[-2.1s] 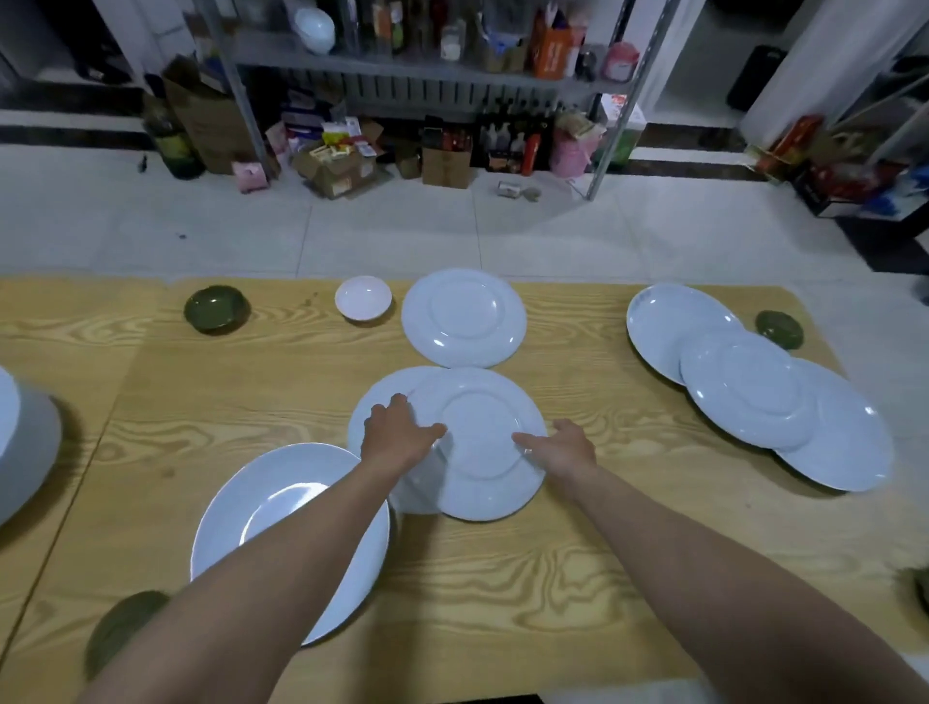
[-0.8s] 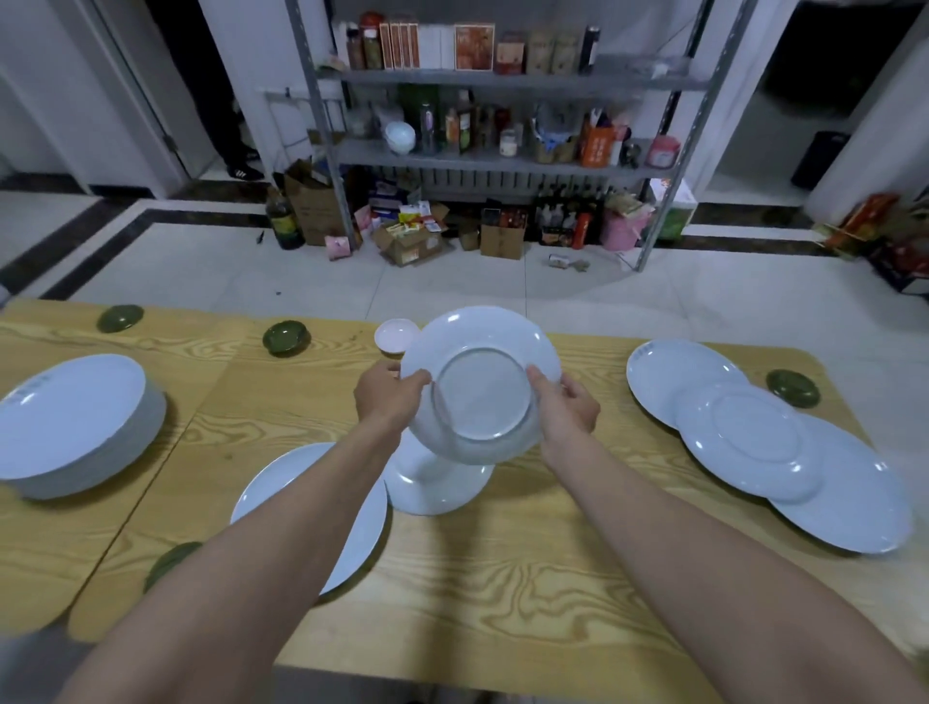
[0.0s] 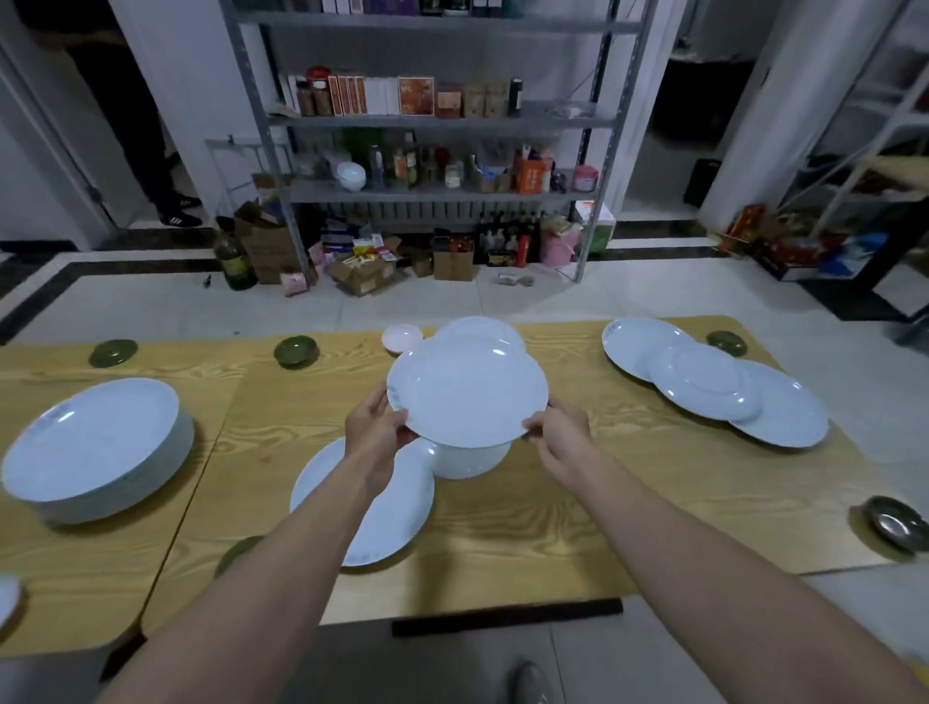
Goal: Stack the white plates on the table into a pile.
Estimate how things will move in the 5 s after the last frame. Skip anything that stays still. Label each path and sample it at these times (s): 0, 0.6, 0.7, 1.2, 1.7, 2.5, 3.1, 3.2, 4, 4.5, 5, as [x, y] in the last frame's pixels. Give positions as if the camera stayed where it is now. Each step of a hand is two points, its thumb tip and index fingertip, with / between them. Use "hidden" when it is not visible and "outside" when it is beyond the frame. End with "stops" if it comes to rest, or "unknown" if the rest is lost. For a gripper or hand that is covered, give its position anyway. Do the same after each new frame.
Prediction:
large white plate: [467, 390] [459, 388] [458, 389] [460, 410] [462, 422] [388, 373] [278, 379] [262, 382] [191, 369] [153, 406] [131, 436]
large white plate: [370, 504] [370, 504] [370, 504] [370, 504] [363, 496] [281, 450] [130, 471] [113, 474] [79, 442] [38, 465] hidden
left hand: [411, 418]/[406, 379] [378, 449]/[355, 419] [366, 471]/[347, 440] [341, 543]/[318, 513] [340, 561]/[316, 533] [267, 519]/[223, 489] [98, 542]/[48, 515] [79, 543]/[31, 519] [36, 487]/[15, 474] [37, 493]/[0, 491] [3, 506]/outside
right hand: [525, 430]/[520, 399] [492, 440]/[518, 398] [491, 440]/[515, 397] [486, 455]/[508, 414] [485, 463]/[506, 422] [424, 423]/[444, 376] [289, 432]/[325, 385] [269, 432]/[306, 385] [183, 390]/[222, 358] [129, 427]/[179, 394] [110, 446]/[166, 414]

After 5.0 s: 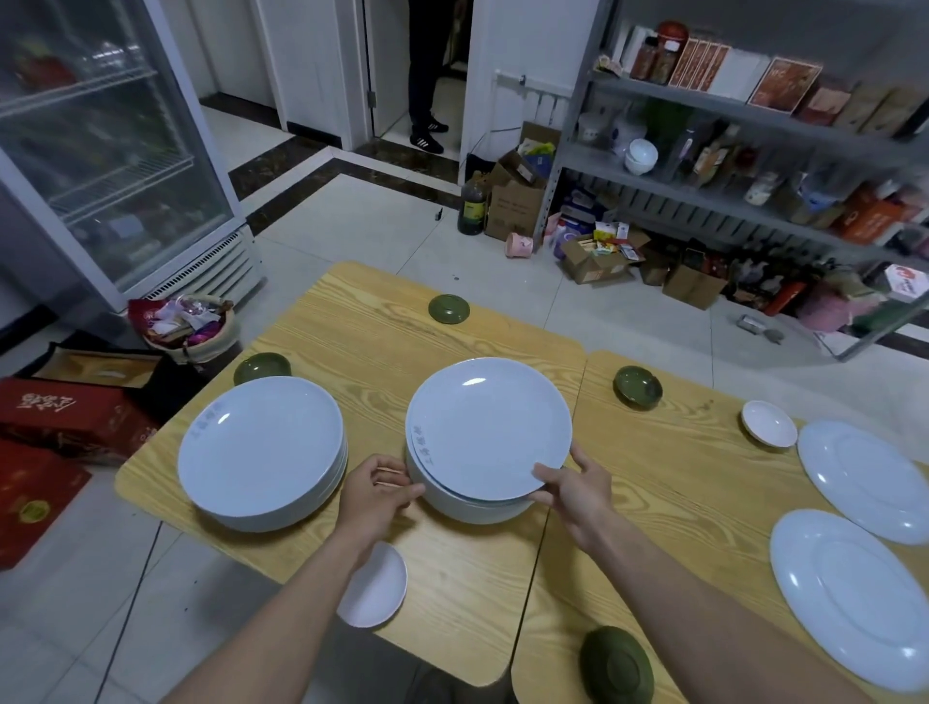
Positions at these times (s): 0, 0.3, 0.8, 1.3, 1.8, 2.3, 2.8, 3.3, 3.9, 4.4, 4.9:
large white plate: [489, 428] [491, 428] [470, 420] stops
large white plate: [856, 595] [856, 595] [856, 595] [856, 595] [856, 595] [856, 595] [856, 596] [850, 601] outside outside outside
left hand: [423, 488]/[404, 471] [420, 486]/[404, 473] [446, 457]/[443, 455] [731, 544]/[729, 480] outside [881, 569]/[846, 511] [844, 580]/[795, 569] [840, 587]/[780, 568] [921, 524]/[853, 488] [919, 484]/[889, 454] outside/[926, 455]
right hand: [532, 472]/[562, 441] [537, 468]/[560, 444] [557, 466]/[576, 454] [806, 579]/[834, 506] outside outside [920, 605]/outside [914, 608]/[925, 625] outside outside outside

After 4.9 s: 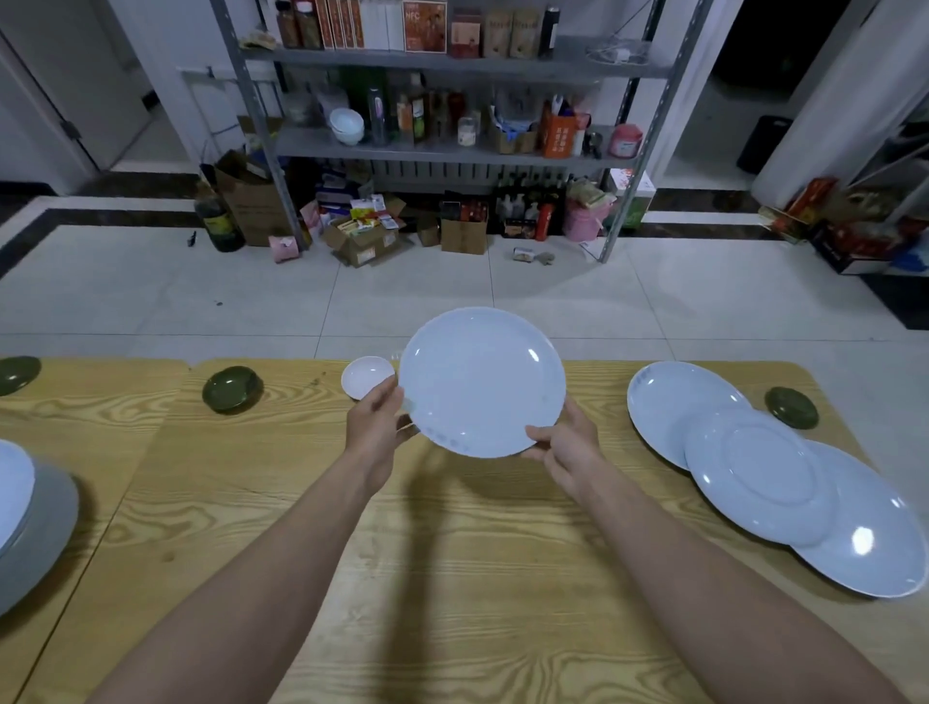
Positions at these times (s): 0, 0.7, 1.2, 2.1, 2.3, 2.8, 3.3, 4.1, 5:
large white plate: [482, 382] [549, 375] [573, 432] [372, 434] [183, 484] outside outside outside outside
left hand: [401, 395]/[400, 378] [447, 413]/[427, 402] [450, 413]/[430, 403] [237, 468]/[221, 426] [49, 538]/[34, 486] outside outside outside [265, 505]/[257, 444]
right hand: [523, 433]/[536, 385] [573, 429]/[588, 394] [603, 484]/[616, 449] [435, 469]/[448, 411] [288, 508]/[310, 443] outside/[14, 494] outside outside/[0, 528] [348, 492]/[372, 412]

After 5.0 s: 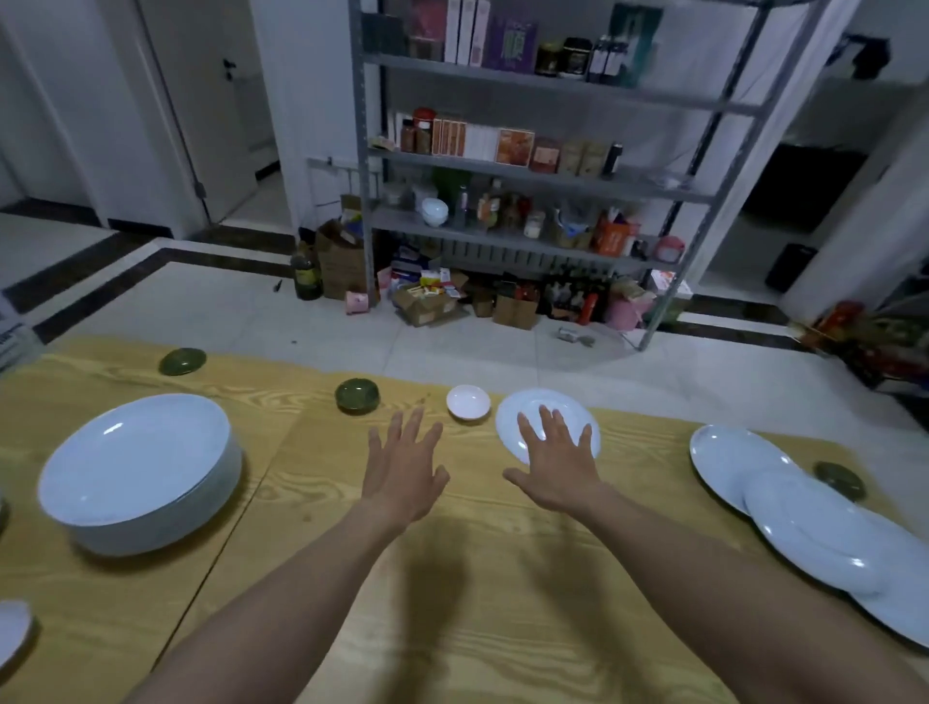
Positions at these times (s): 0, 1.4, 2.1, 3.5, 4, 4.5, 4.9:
large white plate: [547, 425] [550, 432] [582, 426] [618, 582] [622, 583] [627, 572] [627, 572]
left hand: [444, 461]/[438, 417] [544, 430]/[507, 437] [579, 435]/[542, 426] [559, 582]/[553, 544] [560, 570]/[567, 550] [766, 522]/[750, 468] [825, 508]/[780, 474]
right hand: [504, 463]/[522, 407] [572, 418]/[597, 429] [619, 432]/[640, 426] [686, 623]/[676, 593] [690, 613]/[690, 606] [846, 556]/[882, 514] [905, 541]/outside

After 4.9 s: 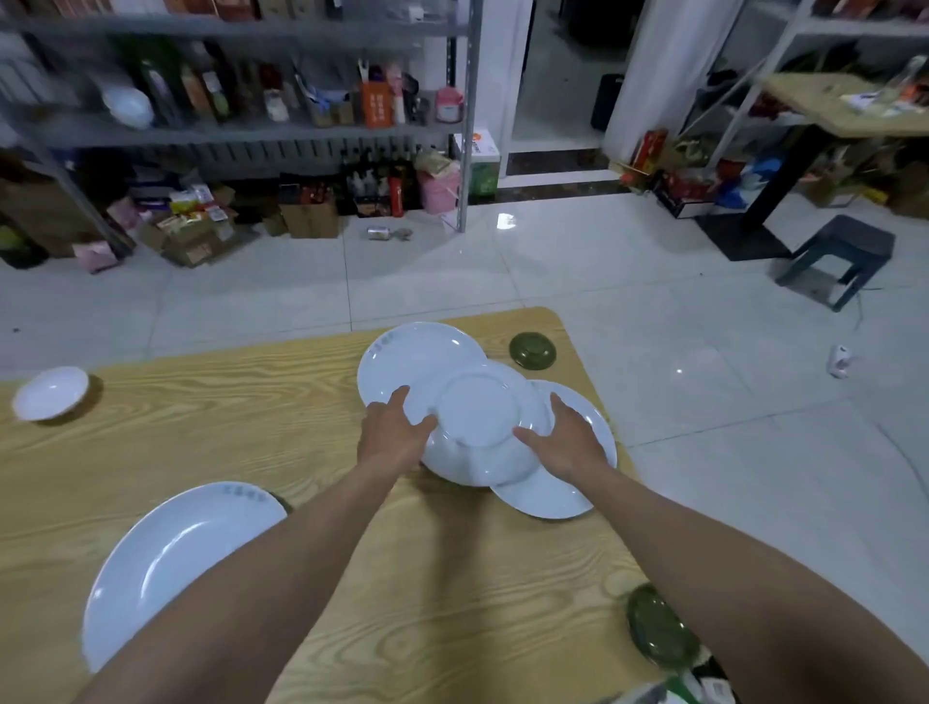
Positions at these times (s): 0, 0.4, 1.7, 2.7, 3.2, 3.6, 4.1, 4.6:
large white plate: [177, 573] [177, 573] [177, 573] [177, 573] [208, 578] [147, 591] outside outside
large white plate: [476, 421] [472, 426] [455, 363] [333, 486] [326, 504] [253, 474] outside outside
left hand: [433, 414]/[404, 384] [453, 419]/[417, 411] [382, 395]/[391, 353] [130, 638]/[115, 593] [150, 672]/[131, 627] [73, 702]/[41, 643] outside outside
right hand: [513, 424]/[556, 390] [519, 406]/[555, 399] [518, 394]/[516, 351] [350, 573]/[389, 503] [347, 584]/[386, 519] [287, 546]/[320, 474] outside/[47, 506] outside

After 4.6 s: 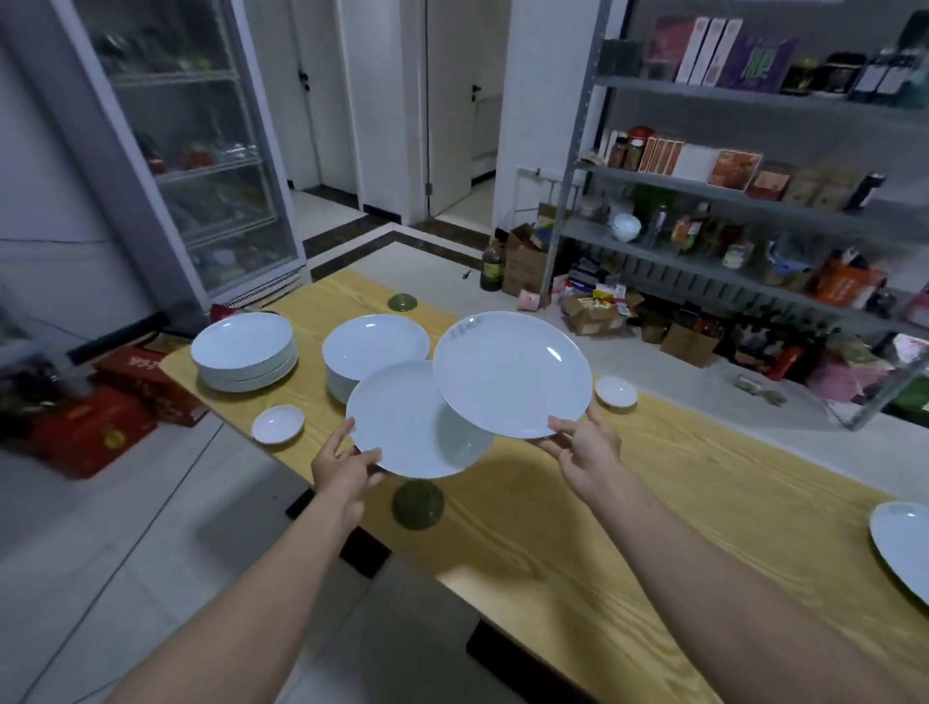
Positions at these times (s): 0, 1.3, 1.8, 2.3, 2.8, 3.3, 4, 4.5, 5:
large white plate: [417, 421] [332, 345] [320, 340] hidden hidden hidden hidden hidden hidden
large white plate: [512, 373] [395, 328] [376, 337] [371, 344] [358, 335] [358, 335] hidden hidden hidden
left hand: [382, 451]/[355, 419] [333, 361]/[323, 345] [315, 356]/[312, 336] [305, 352]/[305, 337] [361, 332]/[372, 315] [553, 430]/[574, 395] [891, 606]/[908, 556] outside outside
right hand: [542, 424]/[572, 398] [401, 351]/[434, 344] [385, 355]/[420, 350] [382, 369]/[416, 365] [389, 364]/[420, 336] [610, 481]/[662, 437] outside outside outside

